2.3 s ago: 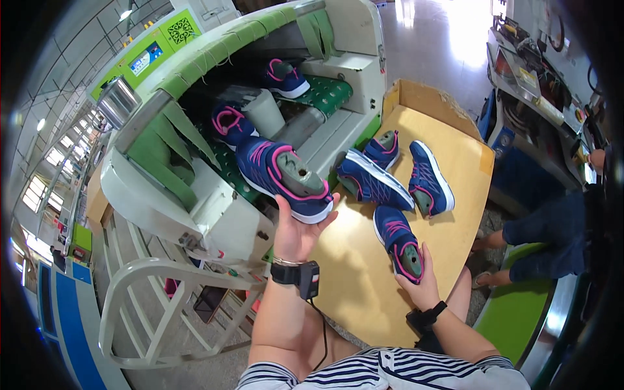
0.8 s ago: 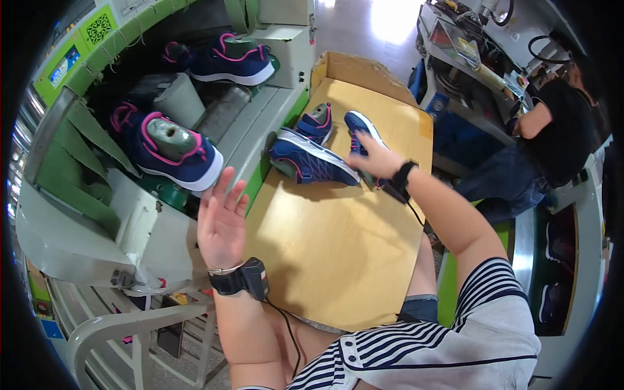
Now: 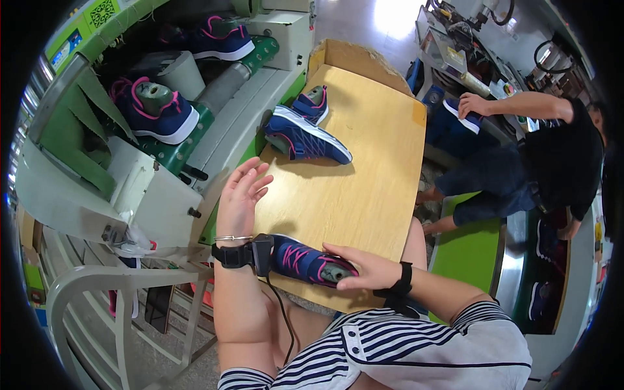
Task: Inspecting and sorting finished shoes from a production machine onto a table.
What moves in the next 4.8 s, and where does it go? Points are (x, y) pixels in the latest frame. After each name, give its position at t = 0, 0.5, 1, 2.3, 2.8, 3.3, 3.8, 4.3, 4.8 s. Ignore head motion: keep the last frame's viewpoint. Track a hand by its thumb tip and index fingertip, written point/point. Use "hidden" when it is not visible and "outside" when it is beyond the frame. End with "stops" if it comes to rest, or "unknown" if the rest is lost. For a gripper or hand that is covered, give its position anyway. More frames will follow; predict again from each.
navy and pink sneaker: (310, 263) (311, 262) (311, 262) (311, 262) (380, 189) (294, 24) (222, 39) stops
navy and pink sneaker: (307, 139) (307, 139) (307, 139) (307, 139) (307, 139) (307, 139) (307, 139) (288, 187) (290, 184)
navy and pink sneaker: hidden (314, 138) (310, 150) (356, 181) (180, 121) (171, 113) (170, 106) stops
navy and pink sneaker: hidden hidden hidden hidden hidden (343, 112) (343, 112) (404, 191) (387, 180)
left hand: (250, 170)/(255, 159) (237, 168)/(241, 157) (246, 168)/(248, 158) (257, 179)/(266, 160) (162, 156)/(195, 122) (180, 163)/(199, 137) (179, 168)/(199, 140) (259, 173)/(246, 165) (307, 212)/(310, 171)
right hand: (343, 283)/(333, 241) (367, 208)/(373, 185) (296, 133)/(325, 103) (352, 234)/(362, 180) (389, 216)/(402, 188) (321, 39)/(336, 13) (315, 135)/(305, 105) (406, 206)/(412, 167) (392, 207)/(403, 182)

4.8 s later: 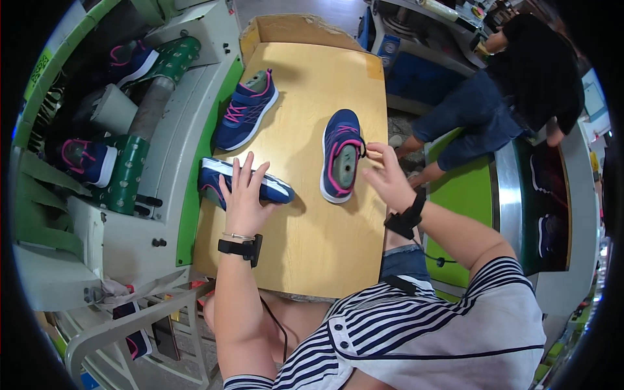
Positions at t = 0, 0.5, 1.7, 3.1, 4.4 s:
navy and pink sneaker: (246, 183) (270, 198) (104, 183) (79, 191) (79, 191)
navy and pink sneaker: (246, 110) (246, 110) (246, 110) (246, 110) (296, 187)
navy and pink sneaker: (341, 154) (344, 154) (173, 108) (121, 77) (121, 77)
navy and pink sneaker: hidden hidden (224, 156) (303, 210) (252, 205)
left hand: (272, 206)/(262, 164) (227, 170)/(236, 168) (131, 208)/(141, 169) (318, 241)/(295, 192) (266, 205)/(234, 188)
right hand: (361, 178)/(367, 147) (339, 175)/(365, 135) (275, 84)/(273, 59) (303, 119)/(284, 101) (317, 209)/(328, 183)

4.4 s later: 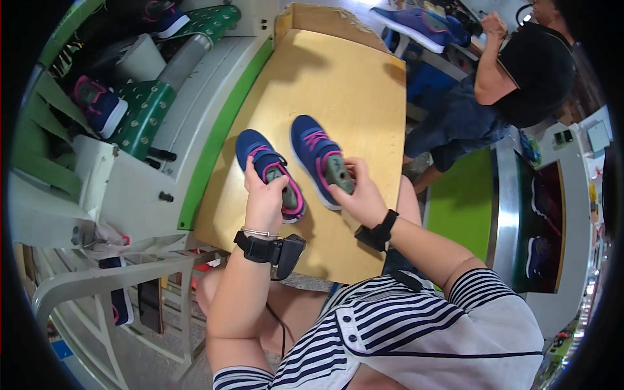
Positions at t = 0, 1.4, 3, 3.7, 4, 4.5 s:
navy and pink sneaker: (320, 158) (130, 116) (36, 164) stops
navy and pink sneaker: (268, 174) (252, 180) stops
left hand: (282, 176)/(249, 157) (124, 156)/(145, 118) (293, 175)/(279, 151) stops
right hand: (332, 187)/(345, 164) (327, 106)/(347, 88) (351, 258)/(337, 206) unknown

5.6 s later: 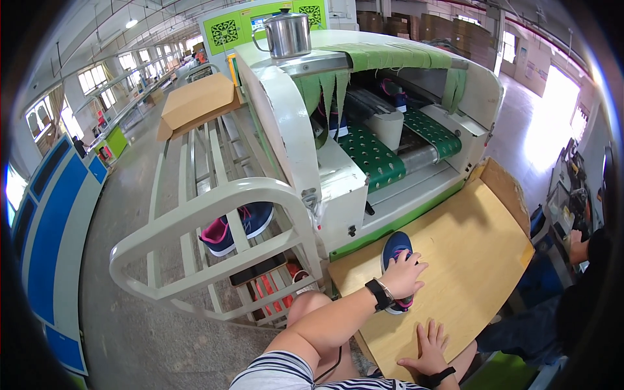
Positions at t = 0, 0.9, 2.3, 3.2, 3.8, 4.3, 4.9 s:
navy and pink sneaker: (397, 268) (408, 281) (408, 281) (398, 273) (399, 268) stops
left hand: (420, 286)/(425, 265) (509, 372)/(522, 365) unknown
right hand: (395, 366)/(422, 327) (390, 361)/(416, 321) (379, 341)/(403, 306) (394, 359)/(414, 323) (401, 359)/(421, 323) unknown

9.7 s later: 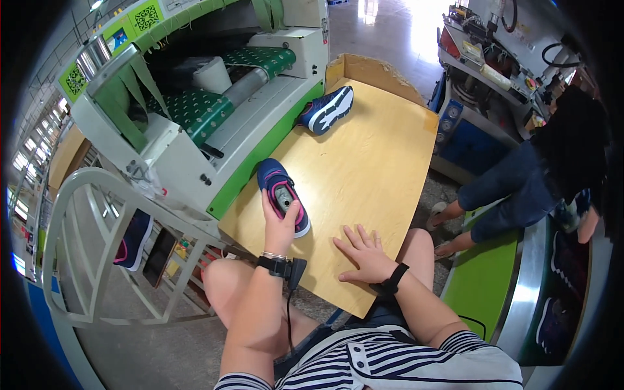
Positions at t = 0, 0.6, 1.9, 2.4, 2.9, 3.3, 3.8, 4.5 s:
navy and pink sneaker: (282, 195) (282, 192) (269, 215) (262, 212) stops
navy and pink sneaker: (327, 109) (326, 107) (295, 193) (294, 200) (293, 199) (295, 192) stops
navy and pink sneaker: hidden hidden (365, 140) (365, 140) (365, 148) (342, 185) stops
left hand: (295, 202)/(266, 190) (303, 203)/(261, 180) (285, 222)/(258, 198) (273, 217)/(256, 192) (308, 215)/(277, 184) (323, 209)/(279, 185) stops
right hand: (342, 276)/(338, 237) (306, 133)/(305, 107) (305, 225)/(308, 181) (310, 215)/(309, 184) (371, 158)/(379, 147) (350, 203)/(365, 180) (348, 210)/(365, 185) (342, 214)/(361, 183)

